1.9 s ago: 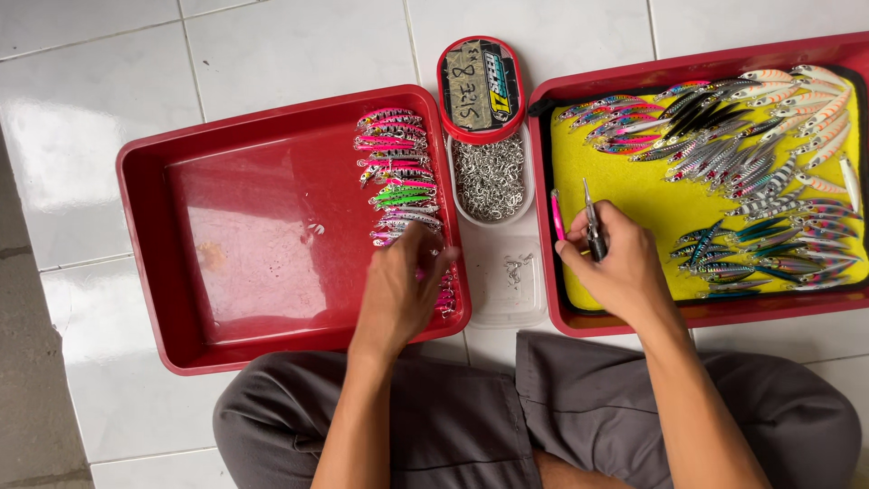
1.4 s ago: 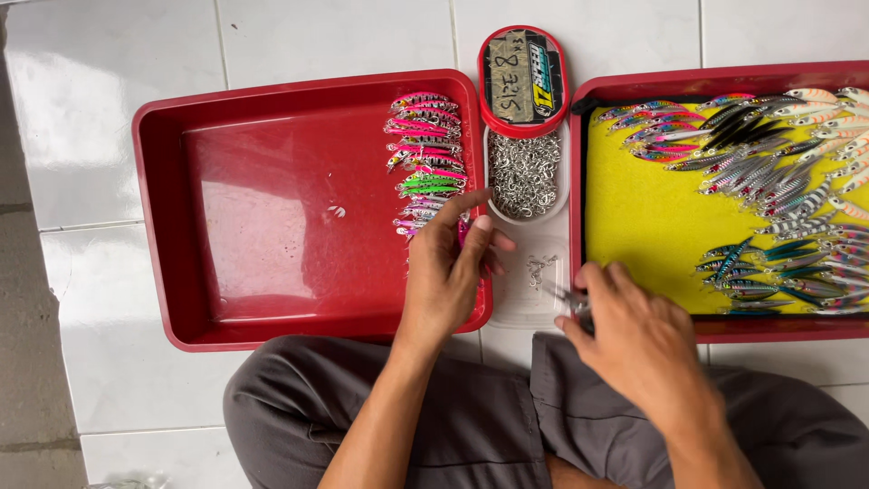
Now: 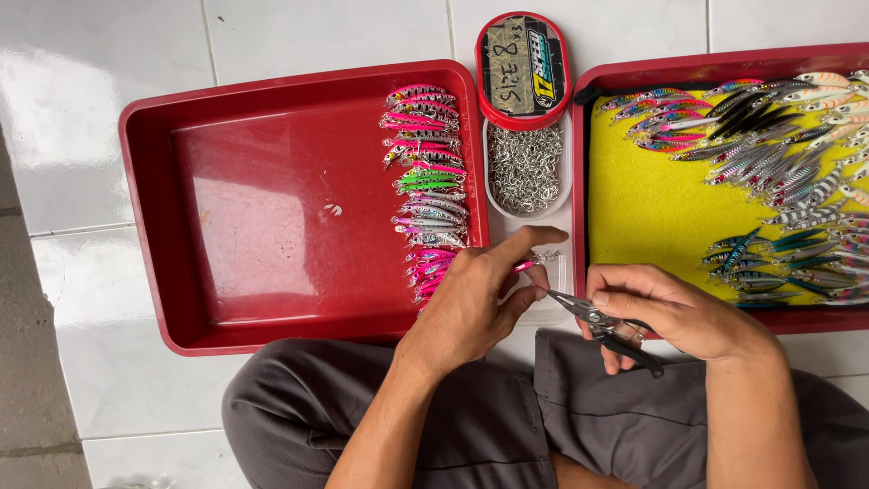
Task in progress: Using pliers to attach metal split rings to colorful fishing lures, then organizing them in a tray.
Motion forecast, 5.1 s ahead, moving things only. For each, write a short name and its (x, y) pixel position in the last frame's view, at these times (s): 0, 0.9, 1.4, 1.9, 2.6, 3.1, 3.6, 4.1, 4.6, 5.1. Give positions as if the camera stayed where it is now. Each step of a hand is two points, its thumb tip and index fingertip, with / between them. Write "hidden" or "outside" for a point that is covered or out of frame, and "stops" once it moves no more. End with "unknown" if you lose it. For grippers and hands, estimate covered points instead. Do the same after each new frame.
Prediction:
metal pliers with black handles: (597, 323) (585, 263) (596, 282) (594, 266) (615, 279) (612, 268) (622, 270) (624, 298) (613, 325) (553, 296)
pink fishing lure: (517, 269) (487, 248) (488, 255) (492, 255) (499, 258) (497, 258) (500, 258) (488, 268) (488, 266) (471, 256)
small metal split ring with hook: hidden (540, 268) (541, 275) (548, 269) (549, 274) (554, 270) (554, 273) (560, 270) (564, 271) (543, 254)
left hand: (535, 289)/(566, 242) (531, 260)/(513, 207) (541, 270)/(510, 213) (541, 266)/(519, 212) (554, 279)/(539, 218) (555, 267)/(544, 222) (552, 262)/(548, 228) (557, 273)/(541, 224) (560, 274)/(536, 221) (535, 252)/(510, 198)
right hand: (591, 302)/(593, 326) (543, 279)/(552, 257) (544, 292)/(576, 262) (554, 280)/(568, 256) (562, 268)/(596, 253) (565, 268)/(586, 248) (570, 266)/(597, 244) (573, 269)/(606, 267) (569, 276)/(591, 288) (565, 287)/(526, 329)

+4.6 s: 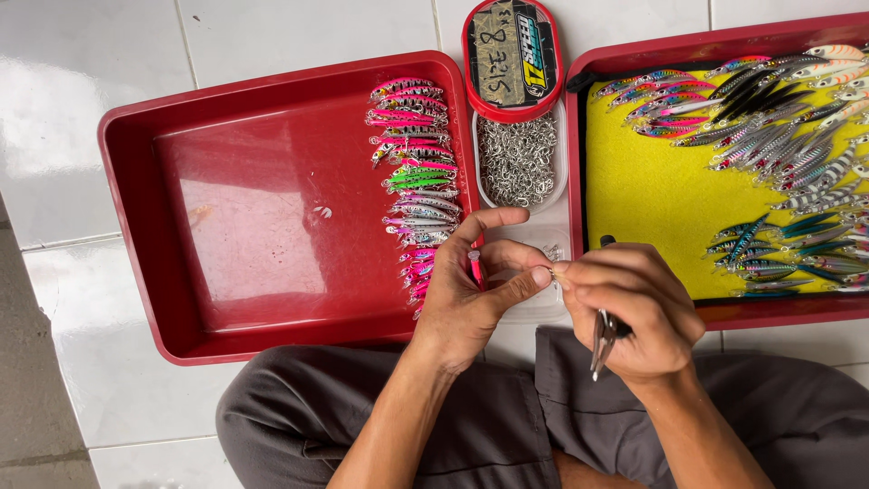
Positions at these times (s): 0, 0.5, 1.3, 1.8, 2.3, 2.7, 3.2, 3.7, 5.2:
metal pliers with black handles: (606, 330) (542, 300) (550, 295) (543, 301) (540, 300) (542, 303) (593, 261) (559, 264) (541, 278)
pink fishing lure: (477, 269) (455, 261) (468, 261) (462, 261) (461, 260) (461, 257) (529, 267) (525, 256) (512, 249)
small metal split ring with hook: (554, 273) (531, 257) (538, 262) (538, 264) (535, 262) (534, 257) (596, 197) (552, 217) (527, 233)
left hand: (550, 276)/(526, 219) (522, 255)/(496, 198) (534, 263)/(518, 210) (528, 266)/(513, 204) (524, 262)/(510, 203) (517, 249)/(506, 207) (543, 263)/(579, 260) (526, 264)/(509, 203) (524, 248)/(524, 244)
right hand: (559, 279)/(582, 291) (553, 292)/(516, 334) (556, 288)/(524, 316) (555, 297)/(513, 325) (550, 297)/(513, 330) (548, 292)/(517, 330) (609, 233)/(570, 270) (562, 246)/(533, 284) (539, 265)/(521, 303)

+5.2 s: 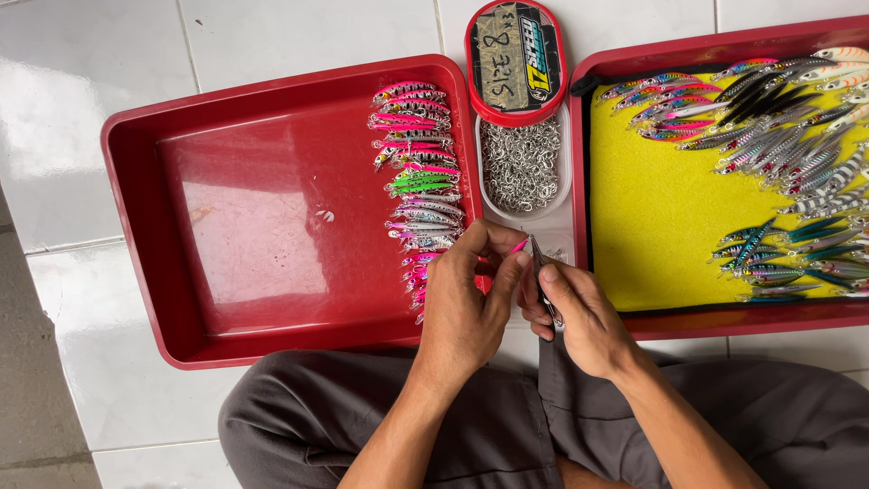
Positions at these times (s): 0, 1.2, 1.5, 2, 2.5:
metal pliers with black handles: (545, 281) (544, 280) (541, 265) stops
left hand: (528, 252)/(529, 248) (516, 247)/(527, 238) (514, 249)/(521, 229) (510, 250)/(509, 213) (510, 247)/(529, 238)
right hand: (543, 268)/(524, 307) (549, 269)/(526, 315) (540, 271)/(540, 277) (543, 270)/(549, 276) (541, 267)/(535, 280)

